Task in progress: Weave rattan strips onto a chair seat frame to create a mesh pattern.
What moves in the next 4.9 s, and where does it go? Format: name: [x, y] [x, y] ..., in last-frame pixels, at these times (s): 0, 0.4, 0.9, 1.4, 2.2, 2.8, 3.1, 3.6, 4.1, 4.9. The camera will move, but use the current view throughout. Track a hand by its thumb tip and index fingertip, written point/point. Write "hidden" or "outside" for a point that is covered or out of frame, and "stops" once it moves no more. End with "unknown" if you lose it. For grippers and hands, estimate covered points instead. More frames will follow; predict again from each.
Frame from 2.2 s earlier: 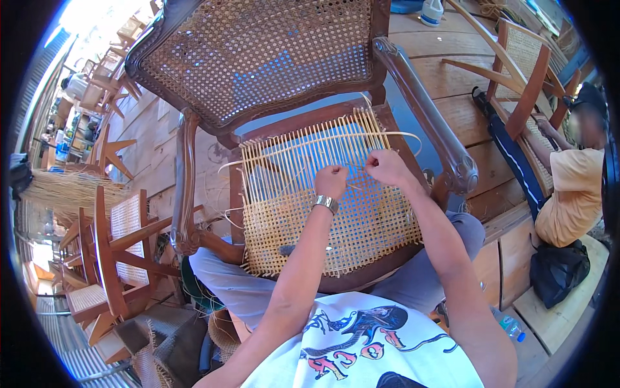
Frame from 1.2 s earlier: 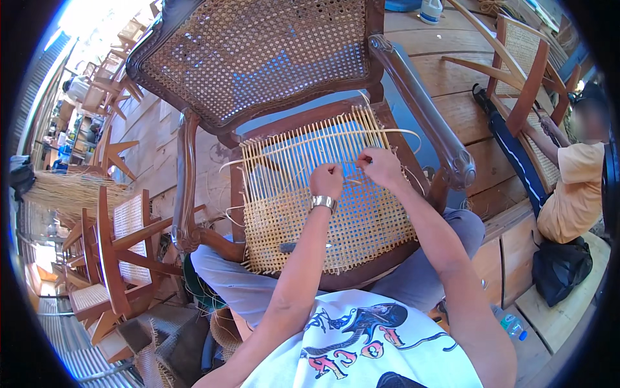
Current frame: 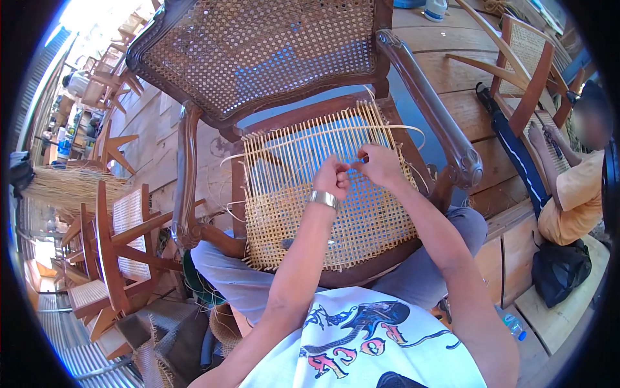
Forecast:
thin rattan strand: [353, 163] [335, 169] [360, 177] [369, 162] [325, 178] [353, 168] [353, 167] [345, 172] [359, 168] [327, 178]
left hand: [337, 156]/[344, 161] [310, 171]/[309, 175] [307, 173]/[296, 163] [326, 175]/[317, 175] [278, 179]/[267, 177] [339, 173]/[322, 177] [339, 172]/[322, 178] [317, 186]/[304, 193] [341, 173]/[329, 180] [296, 192]/[286, 198]
right hand: [359, 163]/[363, 158] [362, 164]/[358, 155] [396, 175]/[397, 173] [410, 152]/[405, 151] [376, 154]/[390, 158] [373, 155]/[381, 146] [375, 159]/[379, 150] [388, 163]/[388, 162] [391, 164]/[391, 163] [372, 193]/[374, 177]

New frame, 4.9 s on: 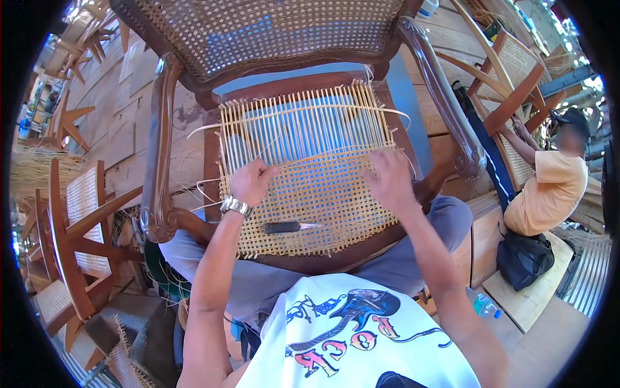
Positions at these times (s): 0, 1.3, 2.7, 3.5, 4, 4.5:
black-handled knife: [290, 227] [356, 216] [389, 124] [364, 117] [400, 133] [408, 134]
left hand: [276, 171]/[263, 178] [261, 167]/[249, 176] stops
right hand: [362, 176]/[364, 160] [371, 215]/[361, 200] [390, 121]/[395, 121] [369, 122]/[374, 122] [403, 134]/[404, 129] [413, 133]/[415, 130]

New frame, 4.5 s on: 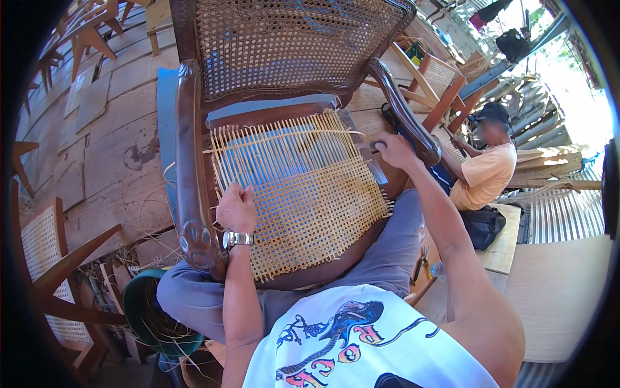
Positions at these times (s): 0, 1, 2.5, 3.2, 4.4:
black-handled knife: [375, 146] [355, 158] [359, 150] [339, 202] hidden
thin rattan strand: [295, 177] [291, 179] [292, 178] [288, 179] [394, 152]
left hand: [251, 188]/[240, 197] [249, 195]/[238, 204] [248, 195]/[236, 203] [246, 193]/[236, 203] [357, 189]/[341, 170]
right hand: [379, 145]/[378, 143] [363, 165]/[363, 160] [361, 155]/[363, 153] [349, 201]/[350, 197] [400, 105]/[395, 101]

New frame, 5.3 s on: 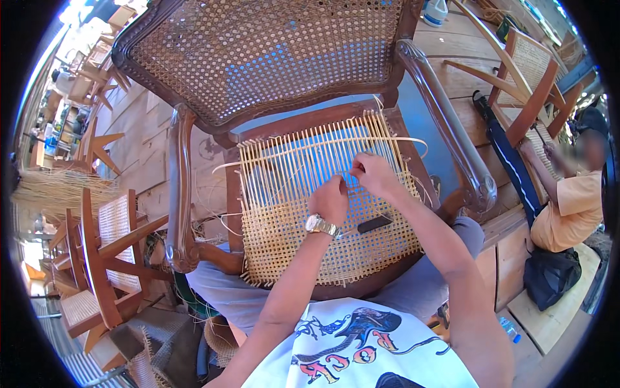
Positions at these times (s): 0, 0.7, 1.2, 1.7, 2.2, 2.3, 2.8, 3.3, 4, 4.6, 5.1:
thin rattan strand: [347, 174] [345, 175] [345, 174] [341, 173] [343, 173] [342, 173] [339, 173] [334, 172] [332, 174] [329, 171] [315, 188]
left hand: [343, 182]/[339, 182] [339, 178]/[340, 183] [333, 177]/[333, 180] [332, 178]/[331, 182] [328, 176]/[330, 180] [328, 175]/[330, 180] [325, 176]/[322, 177] [319, 177]/[319, 181] [318, 179]/[321, 175] [318, 174]/[316, 169] [251, 192]/[245, 184]
right hand: [353, 171]/[357, 168] [351, 176]/[357, 175] [359, 176]/[361, 174] [355, 175]/[357, 173] [358, 176]/[360, 175] [357, 176]/[359, 175] [354, 175]/[356, 172] [354, 173]/[355, 172] [346, 171]/[349, 171] [341, 169]/[345, 169] [360, 177]/[375, 177]

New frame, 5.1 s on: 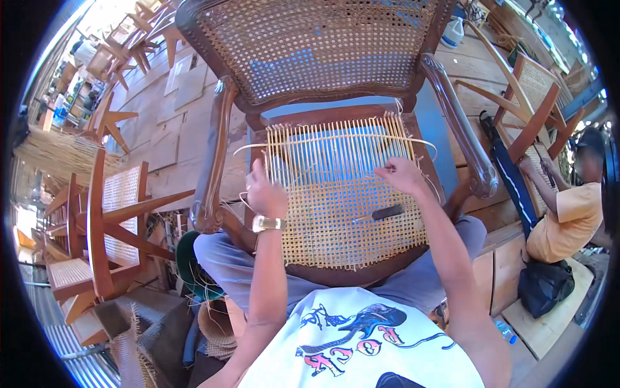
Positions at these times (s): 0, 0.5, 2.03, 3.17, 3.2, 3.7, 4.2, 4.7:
thin rattan strand: [334, 176] [351, 174] [304, 179] [339, 163] [340, 163] [343, 166] [340, 166] [338, 166]
left hand: [273, 174]/[268, 165] [338, 173]/[328, 174] [279, 197]/[269, 199] [332, 167]/[332, 166] [333, 167]/[333, 167] [339, 167]/[336, 172] [332, 167]/[331, 169] [331, 168]/[328, 172]
right hand: [376, 170]/[388, 173] [366, 174]/[374, 170] [317, 176]/[313, 162] [351, 162]/[351, 160] [351, 163]/[352, 161] [353, 167]/[356, 167] [352, 168]/[353, 168] [348, 169]/[350, 169]

